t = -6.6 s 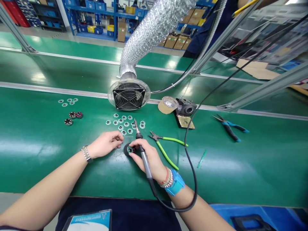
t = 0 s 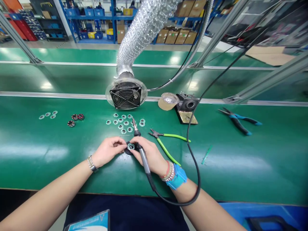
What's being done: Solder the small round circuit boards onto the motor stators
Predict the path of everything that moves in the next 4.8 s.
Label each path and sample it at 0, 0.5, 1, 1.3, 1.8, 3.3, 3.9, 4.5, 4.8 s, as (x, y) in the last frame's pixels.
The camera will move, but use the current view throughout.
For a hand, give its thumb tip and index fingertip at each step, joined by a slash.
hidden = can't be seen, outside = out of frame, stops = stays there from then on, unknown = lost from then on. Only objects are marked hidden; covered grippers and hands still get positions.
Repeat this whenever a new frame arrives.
soldering iron: (143, 156) (145, 154) (141, 158) (143, 157) (144, 158) (165, 164) (165, 163) (147, 157) (145, 158)
right hand: (132, 150)/(130, 144) (134, 149)/(131, 143) (134, 148)/(127, 144) (135, 148)/(128, 144) (135, 148)/(129, 146) (145, 156)/(139, 154) (147, 155)/(140, 152) (134, 151)/(132, 143) (133, 150)/(131, 140)

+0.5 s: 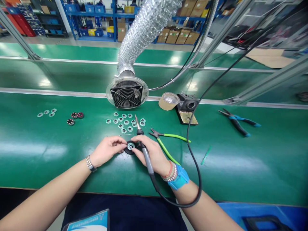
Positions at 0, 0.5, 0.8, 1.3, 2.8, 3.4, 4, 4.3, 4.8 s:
soldering iron: (146, 154) (142, 157) (143, 157) (144, 158) (167, 165) (167, 164) (147, 157) (146, 158) (145, 156)
right hand: (134, 149)/(131, 142) (134, 147)/(127, 144) (135, 147)/(129, 144) (136, 148)/(130, 146) (146, 156)/(140, 153) (148, 155)/(141, 152) (135, 151)/(133, 142) (133, 150)/(132, 140) (133, 150)/(131, 139)

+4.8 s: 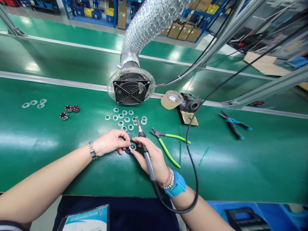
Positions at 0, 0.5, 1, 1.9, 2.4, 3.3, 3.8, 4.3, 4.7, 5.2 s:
soldering iron: (147, 158) (146, 160) (147, 160) (176, 173) (170, 174) (171, 165) (150, 159) (148, 158) (148, 159) (149, 163)
left hand: (134, 144)/(130, 145) (132, 142)/(128, 144) (130, 144)/(128, 145) (130, 146)/(128, 147) (130, 146)/(128, 147) (130, 145)/(128, 147) (128, 147)/(128, 146) (134, 149)/(130, 152) (132, 150)/(130, 150) (131, 147)/(129, 150)
right hand: (134, 150)/(134, 139) (134, 150)/(131, 142) (135, 150)/(134, 141) (155, 162)/(149, 156) (150, 162)/(142, 158) (155, 156)/(152, 145) (135, 151)/(133, 142) (135, 151)/(133, 141) (135, 151)/(133, 141) (138, 152)/(131, 147)

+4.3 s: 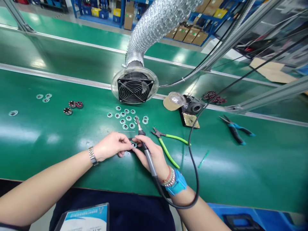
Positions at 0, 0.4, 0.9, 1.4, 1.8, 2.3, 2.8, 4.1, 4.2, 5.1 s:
soldering iron: (148, 156) (148, 156) (149, 160) (150, 160) (152, 160) (185, 157) (179, 155) (177, 156) (177, 156) (144, 155)
left hand: (134, 146)/(131, 149) (133, 147)/(131, 148) (132, 145)/(129, 147) (132, 144)/(130, 146) (131, 143)/(129, 147) (131, 143)/(129, 148) (129, 145)/(128, 148) (129, 145)/(128, 148) (129, 145)/(128, 148) (126, 143)/(127, 141)
right hand: (135, 148)/(134, 138) (135, 148)/(134, 139) (138, 149)/(132, 144) (138, 149)/(133, 143) (141, 148)/(136, 144) (160, 149)/(156, 146) (155, 150)/(150, 148) (153, 152)/(149, 150) (154, 153)/(150, 150) (132, 149)/(131, 138)

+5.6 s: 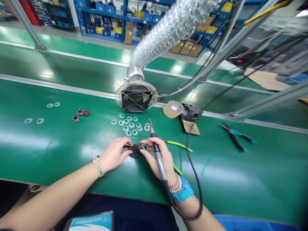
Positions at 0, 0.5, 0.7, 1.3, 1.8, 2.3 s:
soldering iron: (158, 156) (159, 157) (160, 162) (157, 165) (153, 164) (151, 166)
motor stator with round circuit board on top: (143, 147) (139, 151) (140, 150) (138, 152) (138, 152) (136, 153)
right hand: (143, 151)/(149, 141) (142, 156)/(147, 143) (144, 155)/(145, 144) (143, 156)/(139, 147) (138, 155)/(138, 146) (136, 157)/(135, 147)

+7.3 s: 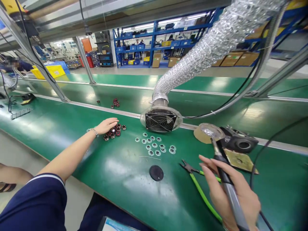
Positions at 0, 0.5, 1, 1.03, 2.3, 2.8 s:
soldering iron: (228, 187) (223, 193) (210, 188) (209, 188) (197, 185) (194, 187)
copper-wound motor stator: hidden (111, 127) (150, 152) (154, 155) (166, 178) (160, 169)
left hand: (117, 124)/(119, 124) (113, 130)/(112, 127) (150, 156)/(152, 148) (155, 161)/(157, 152) (165, 185)/(166, 176) (163, 177)/(159, 165)
right hand: (203, 167)/(209, 159) (198, 168)/(203, 160) (188, 168)/(193, 161) (186, 168)/(192, 161) (170, 170)/(180, 159) (168, 171)/(178, 159)

